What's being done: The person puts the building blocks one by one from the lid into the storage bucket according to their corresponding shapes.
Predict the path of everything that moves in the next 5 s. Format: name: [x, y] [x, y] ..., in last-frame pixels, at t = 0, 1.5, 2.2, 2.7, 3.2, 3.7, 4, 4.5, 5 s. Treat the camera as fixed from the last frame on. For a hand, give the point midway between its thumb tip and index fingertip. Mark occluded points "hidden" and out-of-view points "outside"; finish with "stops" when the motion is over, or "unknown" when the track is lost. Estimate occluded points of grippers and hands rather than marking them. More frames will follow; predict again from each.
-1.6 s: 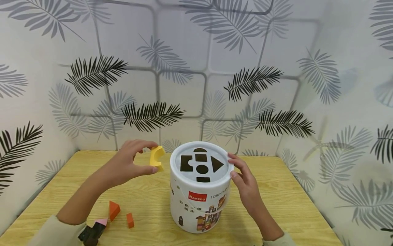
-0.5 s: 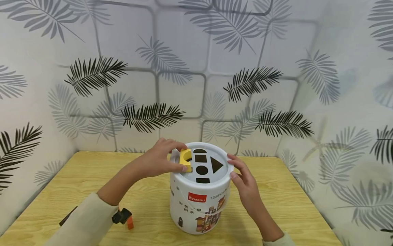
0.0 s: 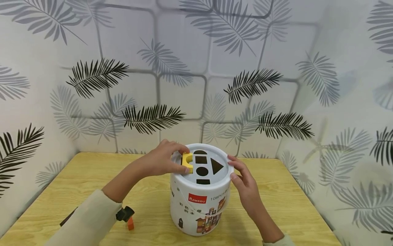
orange triangular block: [114, 211] [114, 211] [114, 211] [114, 211] [113, 211] [114, 209] [117, 203] [127, 185] [148, 166]
left hand: [191, 159] [138, 168] [126, 194] [126, 201] [123, 203] [124, 201] [125, 194] [134, 178] [153, 162]

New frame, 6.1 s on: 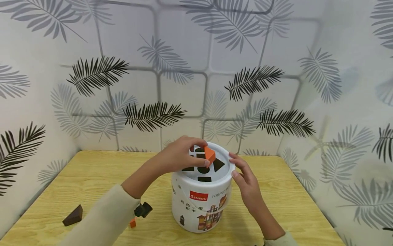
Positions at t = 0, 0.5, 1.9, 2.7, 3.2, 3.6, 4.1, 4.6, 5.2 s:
orange triangular block: [210, 155] [217, 160] hidden hidden hidden hidden hidden hidden hidden
left hand: [208, 152] [216, 156] [215, 151] [180, 153] [137, 169] [106, 186] [88, 201] [87, 208] [90, 206]

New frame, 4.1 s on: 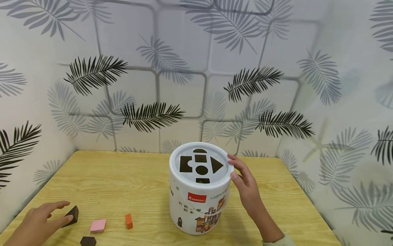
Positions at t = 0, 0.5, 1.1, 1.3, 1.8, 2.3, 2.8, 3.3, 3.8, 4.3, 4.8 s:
dark brown triangular block: [72, 215] [74, 217] [77, 218] [78, 218] [78, 216] [86, 202] [117, 179] [151, 163] [188, 155] [214, 156] [217, 160]
left hand: [85, 203] [83, 209] [86, 208] [87, 207] [90, 207] [97, 192] [124, 173] [154, 160] [188, 153] [213, 153] [216, 158]

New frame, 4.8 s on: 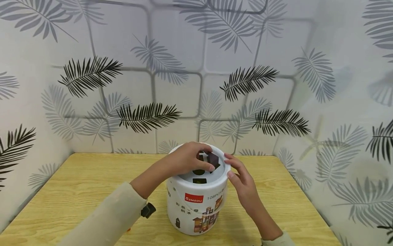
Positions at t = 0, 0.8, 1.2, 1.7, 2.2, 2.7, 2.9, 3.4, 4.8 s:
orange rectangular block: [126, 224] [126, 224] [126, 224] [126, 224] [126, 224] [126, 224] [126, 224] [125, 223] [146, 184]
left hand: [213, 157] [208, 157] [187, 153] [152, 167] [136, 190] [135, 205] [136, 210] [136, 214] [153, 177]

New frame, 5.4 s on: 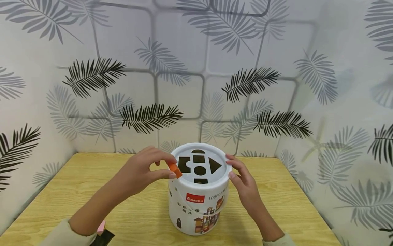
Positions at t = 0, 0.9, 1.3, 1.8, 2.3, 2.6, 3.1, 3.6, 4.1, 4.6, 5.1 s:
orange rectangular block: [175, 170] [193, 170] [197, 171] [202, 177] [202, 182] hidden hidden hidden hidden hidden hidden
left hand: [178, 167] [191, 169] [196, 168] [202, 173] [198, 172] [182, 170] [135, 186] [108, 210] [111, 215] stops

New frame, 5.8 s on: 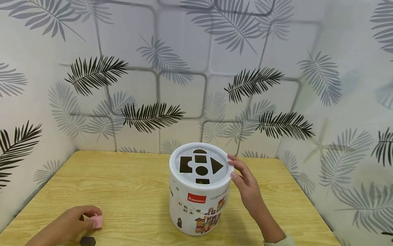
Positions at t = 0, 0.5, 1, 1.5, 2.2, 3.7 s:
pink block: [96, 221] [113, 191] [147, 162] [179, 146] [199, 147] hidden
left hand: [111, 210] [126, 183] [157, 159] [184, 145] [202, 146] [144, 176]

